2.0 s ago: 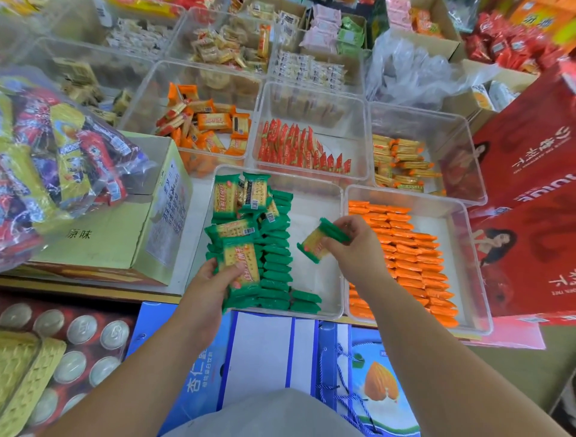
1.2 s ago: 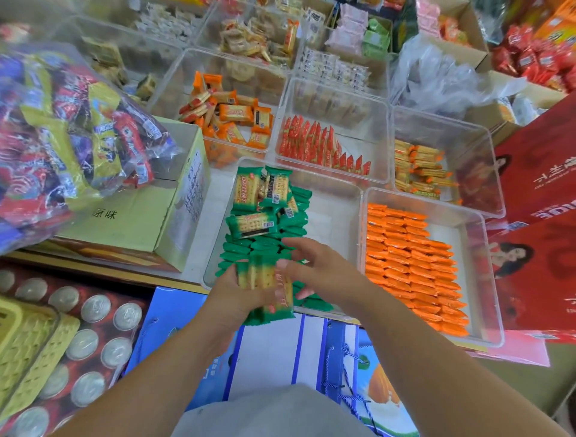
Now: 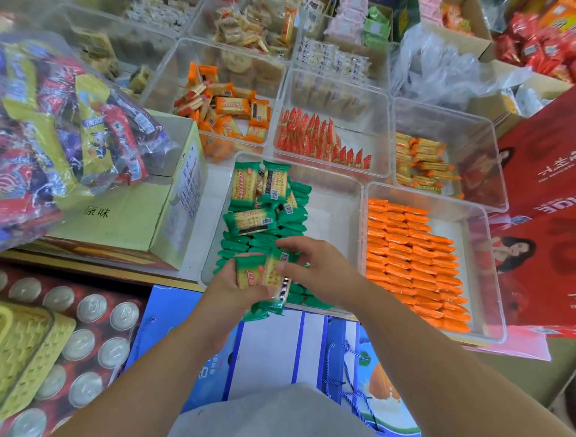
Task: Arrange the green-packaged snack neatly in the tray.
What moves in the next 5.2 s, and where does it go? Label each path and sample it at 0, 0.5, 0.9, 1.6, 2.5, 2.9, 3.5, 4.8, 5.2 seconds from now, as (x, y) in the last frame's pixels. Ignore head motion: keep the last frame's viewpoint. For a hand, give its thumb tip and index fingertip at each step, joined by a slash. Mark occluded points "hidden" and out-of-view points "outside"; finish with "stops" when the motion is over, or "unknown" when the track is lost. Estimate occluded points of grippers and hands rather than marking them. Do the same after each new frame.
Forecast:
green cracker packet: (326, 262) (319, 272) stops
green cracker packet: (276, 279) (329, 252) (312, 262) (319, 261) stops
green cracker packet: (249, 274) (236, 279) (248, 272) (330, 233) hidden hidden hidden hidden hidden
green cracker packet: (275, 183) (275, 183) (275, 183) (275, 183) (280, 178) (283, 188) (311, 215) hidden (319, 242)
green cracker packet: (245, 185) (245, 185) (245, 185) (248, 176) (260, 203) (261, 207) (275, 229) (248, 241) (245, 237)
green cracker packet: (251, 221) (251, 221) (251, 221) (251, 221) (263, 228) (265, 231) (287, 269) (269, 279) (265, 275)
green cracker packet: (290, 204) (290, 204) (290, 204) (290, 204) hidden hidden hidden (274, 240) (272, 235)
left hand: (275, 291)/(264, 263) (234, 266)/(238, 257) (258, 262)/(259, 250) (269, 228)/(252, 168) (268, 239)/(256, 184) (268, 239)/(265, 190) (294, 268)/(279, 218) (275, 265)/(259, 242) (277, 257)/(261, 229)
right hand: (279, 261)/(276, 242) (340, 253)/(334, 245) (319, 255)/(311, 246) (342, 237)/(333, 228) (269, 190)/(282, 200) (273, 203)/(285, 201) (299, 226)/(290, 222) (307, 245)/(314, 246) (268, 255)/(271, 247)

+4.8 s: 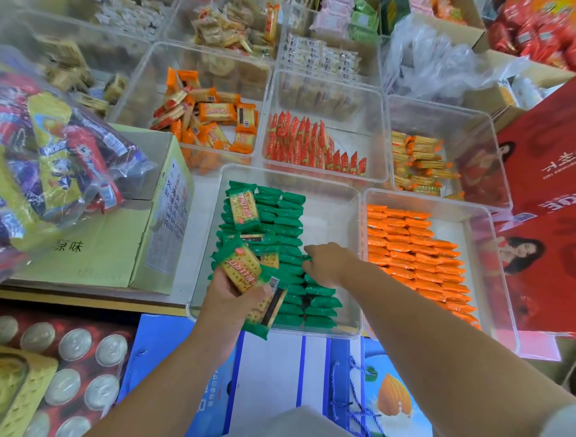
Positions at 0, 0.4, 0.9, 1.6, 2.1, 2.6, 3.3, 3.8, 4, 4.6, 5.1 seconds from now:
green cracker packet: (239, 265) (235, 264) (237, 268) (271, 258) (335, 219) (308, 242) (314, 240) stops
green cracker packet: (265, 306) (259, 304) (327, 225) (320, 241) (315, 250) stops
green cracker packet: (268, 260) (265, 257) (261, 261) (286, 288) (270, 284) (263, 283) (327, 211) (307, 234) (307, 234) (317, 232) (317, 232)
green cracker packet: (251, 238) (251, 238) (251, 238) (251, 238) (251, 238) (251, 238) (258, 244) (265, 246) (265, 247) (267, 261) (311, 221)
green cracker packet: (243, 207) (243, 207) (243, 207) (243, 207) (243, 207) (243, 207) (243, 207) (243, 203) (239, 202) (260, 229) (261, 226)
left hand: (270, 289)/(252, 264) (272, 284)/(253, 252) (246, 274)/(247, 254) (288, 284)/(269, 247) (268, 270)/(273, 262) (259, 279)/(266, 271) (260, 255)/(247, 221) (255, 264)/(260, 210) (253, 265)/(253, 219) (258, 271)/(254, 261) (261, 229)/(244, 203)
right hand: (304, 260)/(311, 260) (262, 283)/(265, 271) (336, 222)/(334, 213) (272, 261)/(274, 239) (338, 223)/(345, 209) (318, 244)/(307, 234) (338, 214)/(333, 203) (328, 238)/(312, 229) (317, 242)/(311, 229) (289, 238)/(289, 225) (313, 222)/(313, 208)

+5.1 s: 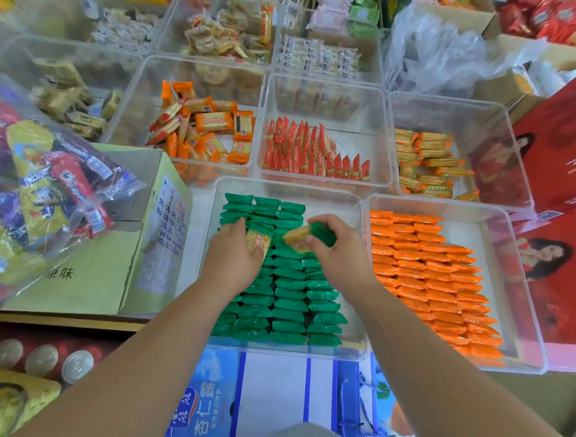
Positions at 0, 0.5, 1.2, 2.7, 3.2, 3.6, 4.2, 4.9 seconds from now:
green cracker packet: (258, 241) (261, 256) (275, 266) (316, 225) hidden hidden hidden hidden
left hand: (258, 244)/(239, 217) (259, 269)/(256, 244) (278, 273)/(280, 253) (224, 266)/(196, 236) (224, 265)/(199, 235) (219, 262)/(201, 233) (213, 264)/(200, 232) (225, 226)/(214, 218)
right hand: (311, 235)/(310, 221) (325, 233)/(312, 222) (292, 259)/(283, 245) (335, 264)/(334, 277) (325, 265)/(309, 284) (318, 266)/(299, 287) (308, 257)/(301, 277) (331, 208)/(313, 226)

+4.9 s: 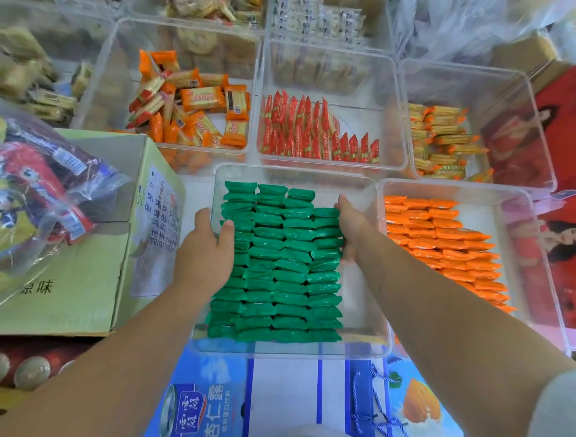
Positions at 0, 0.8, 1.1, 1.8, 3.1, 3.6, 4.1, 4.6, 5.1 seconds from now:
left hand: (225, 221)/(212, 211) (224, 223)/(210, 214) (225, 223)/(210, 213) (233, 226)/(216, 218) (228, 228)/(201, 201) stops
right hand: (340, 195)/(321, 215) (317, 202)/(307, 224) (311, 181)/(315, 206) (275, 199)/(296, 204) (271, 240)/(287, 195) (256, 251)/(275, 202) (255, 253)/(261, 209) (256, 288)/(258, 227) (245, 238)/(241, 190)

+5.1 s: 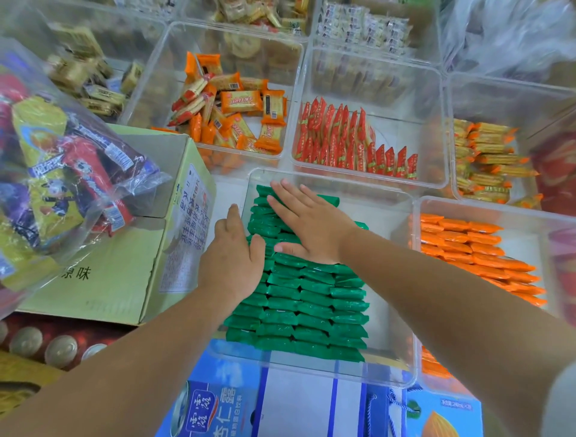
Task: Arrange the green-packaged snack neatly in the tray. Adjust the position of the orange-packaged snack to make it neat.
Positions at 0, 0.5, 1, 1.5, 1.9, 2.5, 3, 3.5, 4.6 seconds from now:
left hand: (254, 230)/(231, 201) (253, 227)/(232, 203) (253, 226)/(232, 204) (253, 227)/(232, 204) (253, 227)/(233, 204) (253, 228)/(232, 205) (255, 226)/(234, 204) (256, 228)/(238, 211) (466, 392)/(437, 333)
right hand: (273, 244)/(272, 195) (270, 253)/(260, 213) (307, 223)/(323, 198) (356, 212)/(356, 210) (353, 221)/(355, 217) (376, 213)/(360, 229) (350, 265)/(337, 281) (342, 277)/(346, 283) outside

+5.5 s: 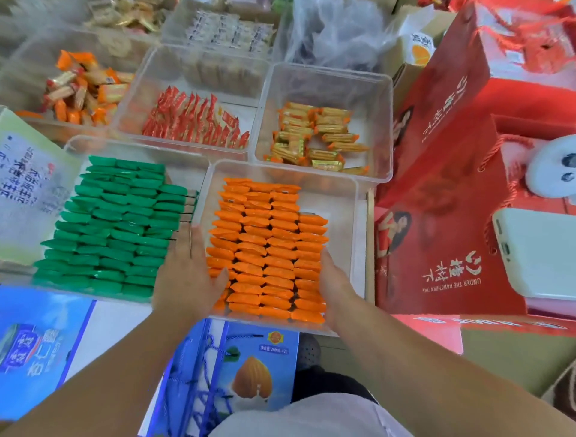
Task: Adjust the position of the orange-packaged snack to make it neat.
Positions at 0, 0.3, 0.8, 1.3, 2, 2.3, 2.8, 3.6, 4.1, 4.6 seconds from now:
left hand: (227, 267)/(192, 224) (226, 271)/(190, 225) (218, 266)/(196, 223) (211, 257)/(194, 217) (211, 260)/(203, 224) (214, 256)/(195, 220) (235, 230)/(204, 189) (230, 227)/(204, 194) stops
right hand: (323, 247)/(299, 265) (313, 252)/(306, 264) (306, 254)/(307, 259) (321, 251)/(311, 265) (309, 249)/(303, 256) (305, 247)/(307, 258) (335, 201)/(324, 215) (308, 211)/(308, 213) (317, 209)/(306, 221) (311, 208)/(313, 213)

